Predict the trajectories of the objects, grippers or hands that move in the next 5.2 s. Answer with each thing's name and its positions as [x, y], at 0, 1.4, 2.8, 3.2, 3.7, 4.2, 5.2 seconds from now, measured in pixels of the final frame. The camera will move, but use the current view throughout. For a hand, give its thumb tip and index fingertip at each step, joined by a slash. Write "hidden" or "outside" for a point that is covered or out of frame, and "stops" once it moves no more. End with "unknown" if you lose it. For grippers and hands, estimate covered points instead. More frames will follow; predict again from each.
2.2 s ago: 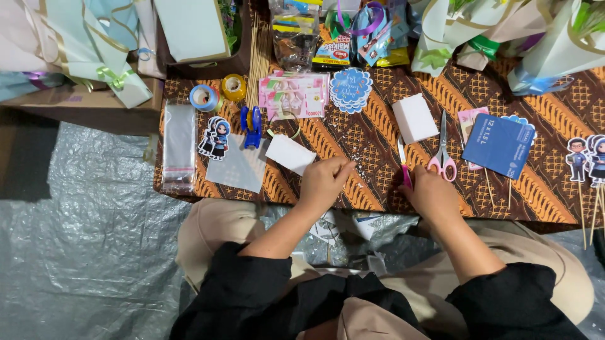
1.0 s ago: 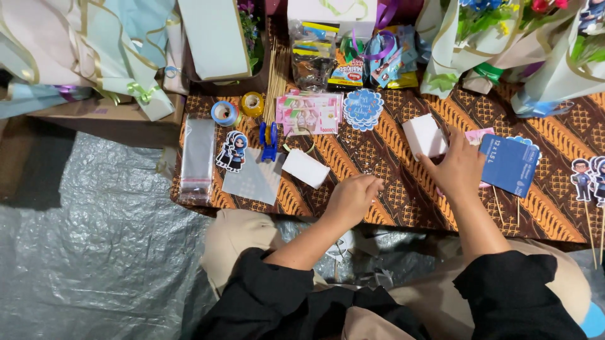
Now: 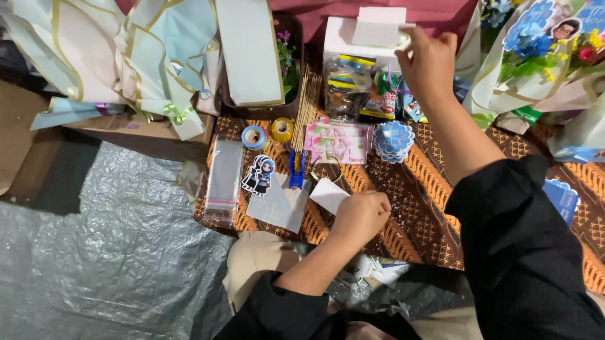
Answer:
left hand: [379, 212]/[384, 213] [350, 207]/[334, 162] [348, 202]/[335, 160] [363, 203]/[356, 164] [410, 249]/[431, 253] [385, 202]/[397, 195] [381, 205]/[406, 191]
right hand: [402, 50]/[402, 27] [388, 269]/[375, 233] [386, 269]/[371, 243] [381, 309]/[362, 296] [399, 274]/[385, 281] [421, 241]/[437, 250] [395, 284]/[392, 289]

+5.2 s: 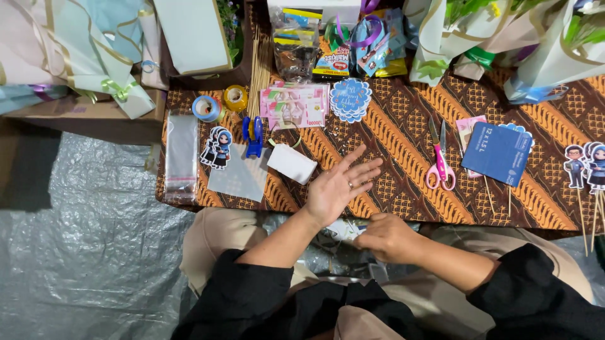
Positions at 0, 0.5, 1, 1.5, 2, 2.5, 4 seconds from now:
left hand: [337, 163]/[365, 147] [330, 158]/[341, 153] [311, 152]/[321, 146] [313, 149]/[317, 140] [341, 167]/[345, 163] [364, 217]/[369, 216] [374, 226]/[373, 216]
right hand: [360, 241]/[359, 246] [387, 176]/[397, 141] [391, 210]/[377, 179] [373, 267]/[352, 242] [371, 263]/[359, 259] [380, 229]/[391, 234] [382, 217]/[376, 217]

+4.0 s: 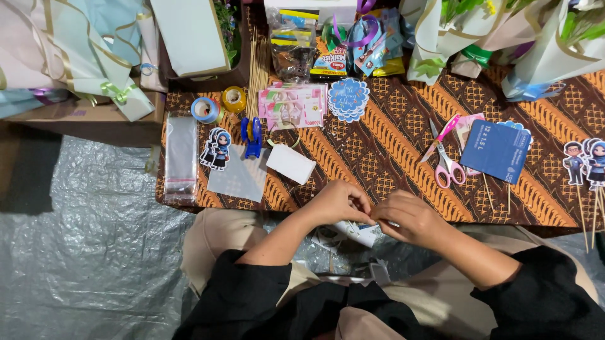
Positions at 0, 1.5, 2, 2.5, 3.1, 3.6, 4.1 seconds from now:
white foam block: [290, 163] [290, 163] [290, 163] [278, 154] [236, 118] [218, 115] [210, 117]
left hand: [370, 224]/[369, 214] [314, 156]/[316, 148] [310, 168]/[283, 131] [302, 174]/[282, 131] [281, 146]/[239, 105] [282, 140]/[235, 102] [281, 140]/[235, 101]
right hand: [377, 215]/[371, 215] [384, 172]/[378, 145] [344, 247]/[324, 229] [337, 230]/[320, 221] [332, 192]/[319, 172] [332, 193]/[308, 170] [323, 166]/[316, 152]

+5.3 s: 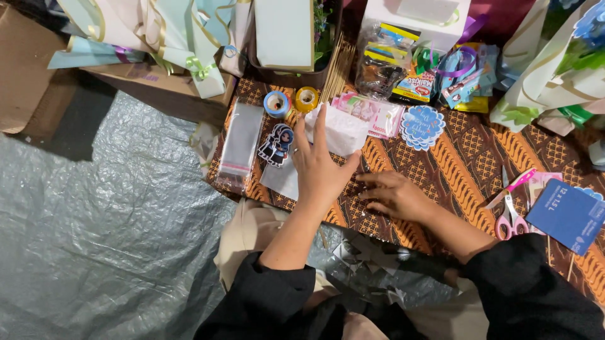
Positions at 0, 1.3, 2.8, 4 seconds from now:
right hand: [367, 203]/[364, 195] [368, 219]/[355, 217] [366, 149]/[364, 143] [343, 196]/[340, 167]

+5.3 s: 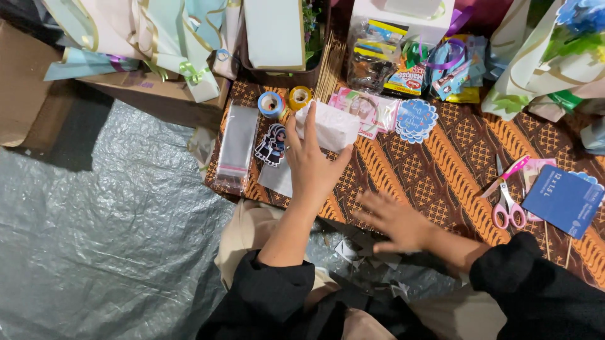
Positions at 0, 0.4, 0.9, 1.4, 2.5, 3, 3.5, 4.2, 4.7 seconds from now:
white foam block: [329, 126] [328, 129] [331, 127] [331, 129] [341, 129] [339, 129] stops
left hand: [348, 149]/[313, 103] [348, 151]/[313, 106] [351, 148]/[317, 102] [350, 150]/[315, 105] [359, 150]/[326, 103] stops
right hand: [370, 252]/[353, 212] [387, 190]/[388, 154] [379, 212]/[369, 183] [372, 281]/[344, 264] [337, 244]/[322, 202] [331, 214]/[328, 180] [369, 277]/[380, 271] [366, 244]/[364, 241] [402, 247]/[397, 240]

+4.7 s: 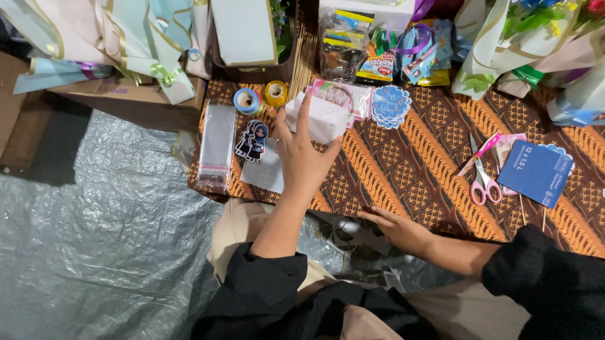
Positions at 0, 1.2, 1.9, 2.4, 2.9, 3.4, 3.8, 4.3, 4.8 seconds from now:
white foam block: [318, 117] [325, 121] [330, 119] stops
left hand: [338, 137]/[309, 93] [342, 140]/[313, 95] [346, 142]/[321, 94] stops
right hand: [393, 232]/[387, 226] [376, 259]/[383, 259] [420, 123]/[451, 103] [396, 195]/[384, 166] [441, 117]/[437, 130] [387, 233]/[363, 208] [393, 157]/[409, 123] [411, 140]/[427, 111] [385, 200]/[372, 169]

